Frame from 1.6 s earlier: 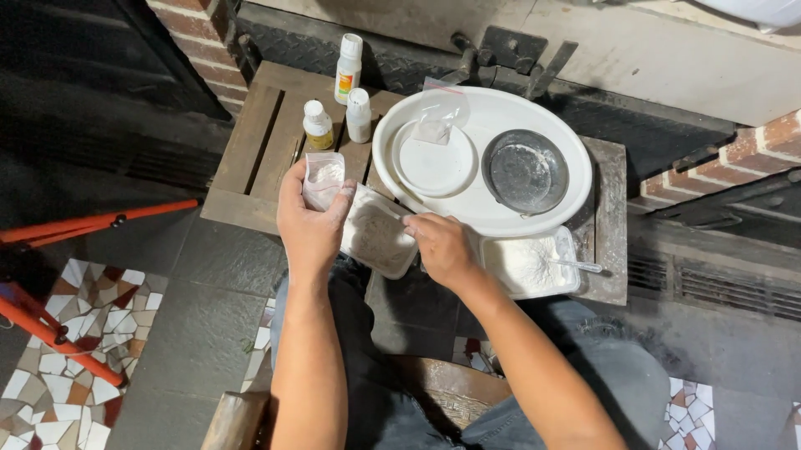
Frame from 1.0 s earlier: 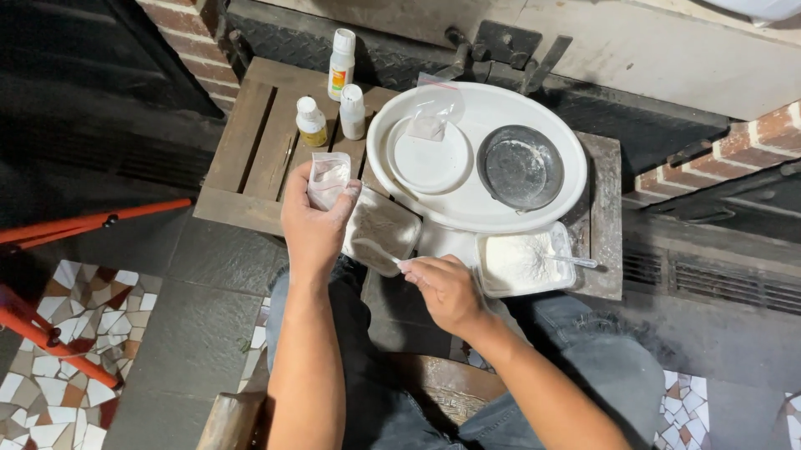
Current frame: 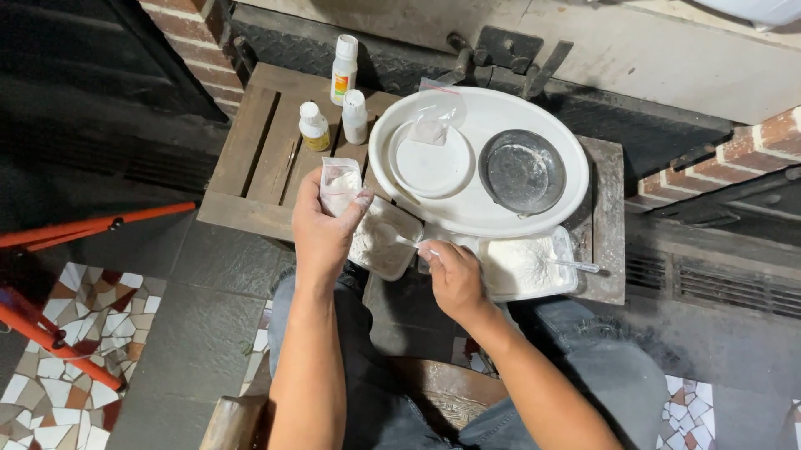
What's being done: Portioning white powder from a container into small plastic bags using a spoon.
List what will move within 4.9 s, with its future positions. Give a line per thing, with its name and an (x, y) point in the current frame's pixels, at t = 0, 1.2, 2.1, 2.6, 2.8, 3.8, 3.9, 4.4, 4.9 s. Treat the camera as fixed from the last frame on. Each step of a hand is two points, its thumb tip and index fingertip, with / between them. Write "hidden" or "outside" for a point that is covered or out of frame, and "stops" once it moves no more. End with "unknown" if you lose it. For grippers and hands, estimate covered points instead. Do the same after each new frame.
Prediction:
small clear zip bag of white powder: (340, 186) (345, 203) (351, 198) (355, 199) (365, 204) (385, 221) (381, 214) (340, 188) (342, 189)
white plastic spoon: (412, 244) (419, 233) (423, 235) (449, 223) (461, 220) (439, 231) (449, 227) (431, 235) (422, 240)
left hand: (372, 193)/(341, 173) (363, 185)/(354, 180) (386, 205)/(357, 174) (383, 212)/(352, 176) (388, 225)/(364, 182) (401, 243)/(393, 194) (396, 236)/(383, 190) (365, 192)/(341, 169) (375, 196)/(346, 170)
right hand: (421, 249)/(418, 246) (434, 239)/(430, 236) (433, 237)/(428, 236) (492, 226)/(481, 223) (506, 228)/(494, 224) (470, 253)/(464, 255) (484, 250)/(474, 251) (445, 241)/(441, 239) (433, 247)/(429, 246)

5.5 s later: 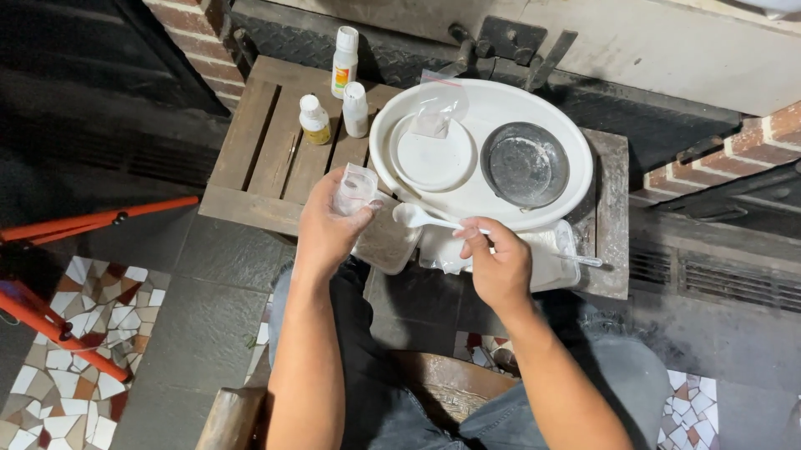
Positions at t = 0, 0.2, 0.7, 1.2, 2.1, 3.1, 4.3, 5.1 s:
small clear zip bag of white powder: (355, 190) (360, 195) (392, 218) (333, 181) (331, 180) (333, 177) (368, 185) (393, 214)
white plastic spoon: (438, 222) (460, 214) (423, 234) (429, 225) (415, 234) (427, 231) (456, 227) (440, 220)
left hand: (387, 202)/(358, 171) (386, 211)/(362, 172) (406, 240)/(397, 190) (360, 188)/(332, 167) (358, 180)/(327, 164) (362, 181)/(335, 165) (393, 197)/(366, 169) (403, 235)/(397, 191)
right hand: (471, 226)/(461, 225) (500, 223)/(488, 221) (447, 253)/(438, 257) (456, 238)/(448, 239) (427, 239)/(422, 234) (442, 242)/(439, 237) (505, 226)/(491, 227) (485, 239)/(470, 239)

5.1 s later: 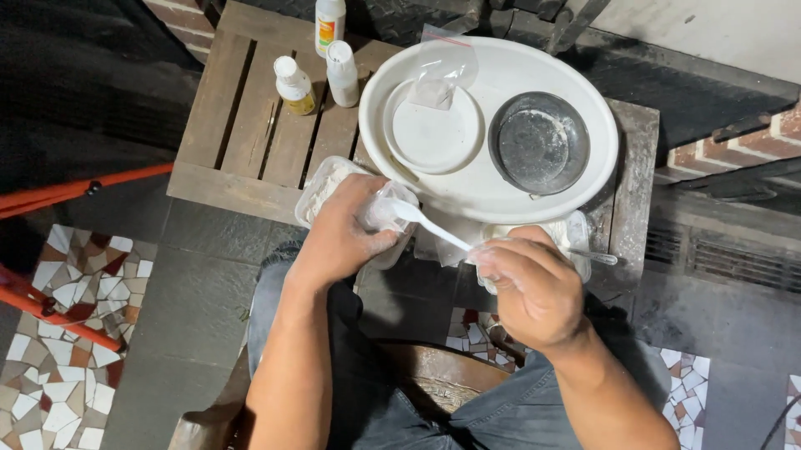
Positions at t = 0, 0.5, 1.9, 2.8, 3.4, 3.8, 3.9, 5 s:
small clear zip bag of white powder: (386, 209) (344, 176) (354, 185) (333, 178) (319, 181) (331, 178) (329, 181) (381, 200)
white plastic spoon: (438, 231) (421, 224) (453, 211) (445, 215) (412, 227) (421, 221) (418, 222) (458, 213)
left hand: (396, 234)/(391, 182) (371, 189)/(340, 157) (365, 206)/(350, 166) (363, 196)/(340, 159) (344, 192)/(329, 146) (343, 196)/(330, 142) (350, 194)/(334, 139) (401, 227)/(387, 169)
right hand: (491, 258)/(474, 256) (450, 229)/(437, 231) (513, 215)/(497, 213) (494, 237)/(482, 236) (438, 234)/(430, 233) (442, 228)/(433, 227) (440, 229)/(430, 227) (518, 229)/(504, 223)

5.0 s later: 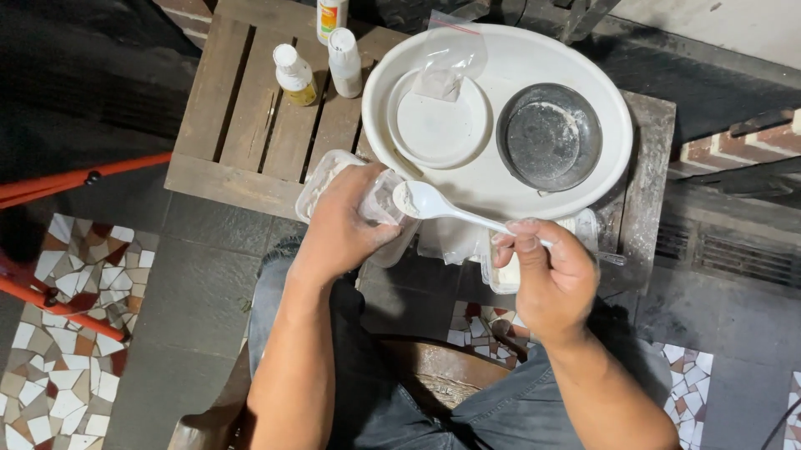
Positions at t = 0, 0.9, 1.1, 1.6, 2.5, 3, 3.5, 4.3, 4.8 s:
small clear zip bag of white powder: (383, 200) (370, 198) (337, 170) (341, 170) (338, 171) (363, 184) (386, 201) (332, 164) (341, 164)
white plastic spoon: (463, 215) (453, 228) (431, 224) (420, 215) (424, 215) (463, 210) (426, 230) (397, 243) (423, 213)
left hand: (404, 228)/(390, 167) (396, 224)/(377, 165) (372, 182)/(335, 147) (374, 179)/(333, 148) (372, 181)/(334, 148) (383, 206)/(361, 158) (395, 227)/(387, 170) (372, 177)/(330, 140) (372, 181)/(332, 134)
right hand: (527, 233)/(511, 226) (513, 266)/(496, 263) (468, 243)/(452, 243) (442, 230)/(431, 229) (457, 220)/(445, 220) (531, 225)/(513, 220) (464, 255)/(452, 261) (420, 249)/(411, 245) (450, 224)/(437, 221)

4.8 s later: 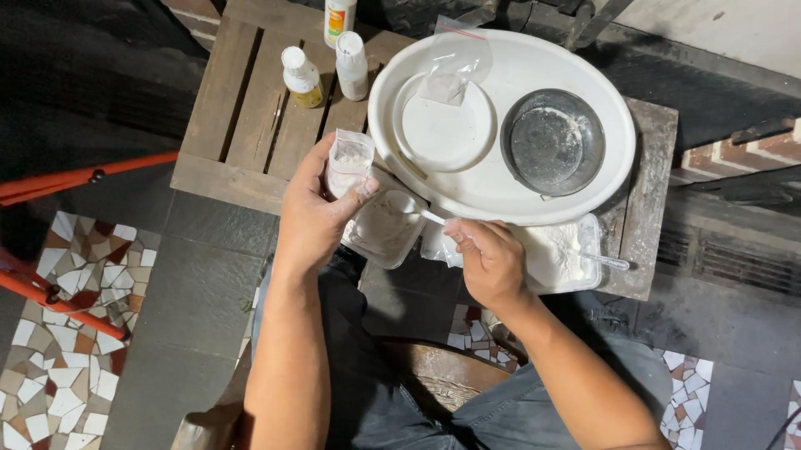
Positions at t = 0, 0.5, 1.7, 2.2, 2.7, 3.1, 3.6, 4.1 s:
small clear zip bag of white powder: (349, 165) (357, 170) (394, 203) (326, 166) (303, 169) (272, 165) (277, 157) (271, 163)
white plastic spoon: (428, 215) (428, 221) (438, 229) (458, 220) (421, 231) (394, 214) (376, 210) (361, 202)
left hand: (379, 182)/(340, 135) (393, 190)/(355, 143) (402, 230)/(398, 171) (350, 173)/(333, 156) (332, 172)/(304, 133) (298, 149)/(282, 140) (317, 153)/(266, 128) (317, 162)/(258, 129)
right hand: (455, 227)/(442, 223) (449, 227)/(439, 224) (468, 254)/(461, 257) (503, 241)/(490, 239) (442, 235)/(434, 234) (413, 233)/(400, 227) (385, 221)/(380, 222) (375, 199)/(377, 219)

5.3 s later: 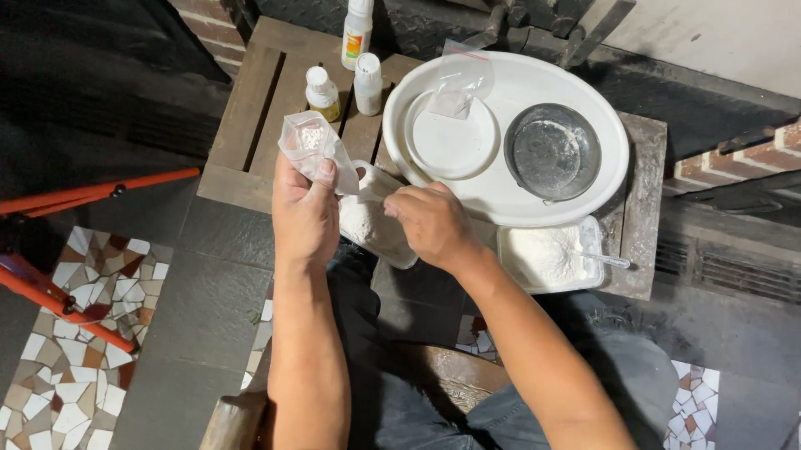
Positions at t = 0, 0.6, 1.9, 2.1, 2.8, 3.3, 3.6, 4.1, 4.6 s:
small clear zip bag of white powder: (317, 150) (339, 156) (368, 177) (375, 180) (376, 186) (375, 185) (397, 202) (417, 211) (401, 199)
white plastic spoon: (383, 204) (415, 220) (449, 225) (449, 223) (446, 220) (468, 212) (481, 214) (452, 233) (473, 229)
left hand: (328, 157)/(316, 134) (357, 165)/(337, 137) (399, 198)/(374, 163) (405, 203)/(379, 167) (406, 205)/(382, 162) (393, 211)/(379, 164) (412, 225)/(408, 178) (434, 233)/(430, 185) (426, 217)/(415, 181)
right hand: (393, 202)/(389, 216) (434, 232)/(425, 232) (473, 234)/(468, 229) (465, 231)/(462, 227) (464, 222)/(458, 221) (512, 213)/(498, 214) (536, 222)/(519, 220) (461, 273)/(465, 263) (523, 266)/(515, 266)

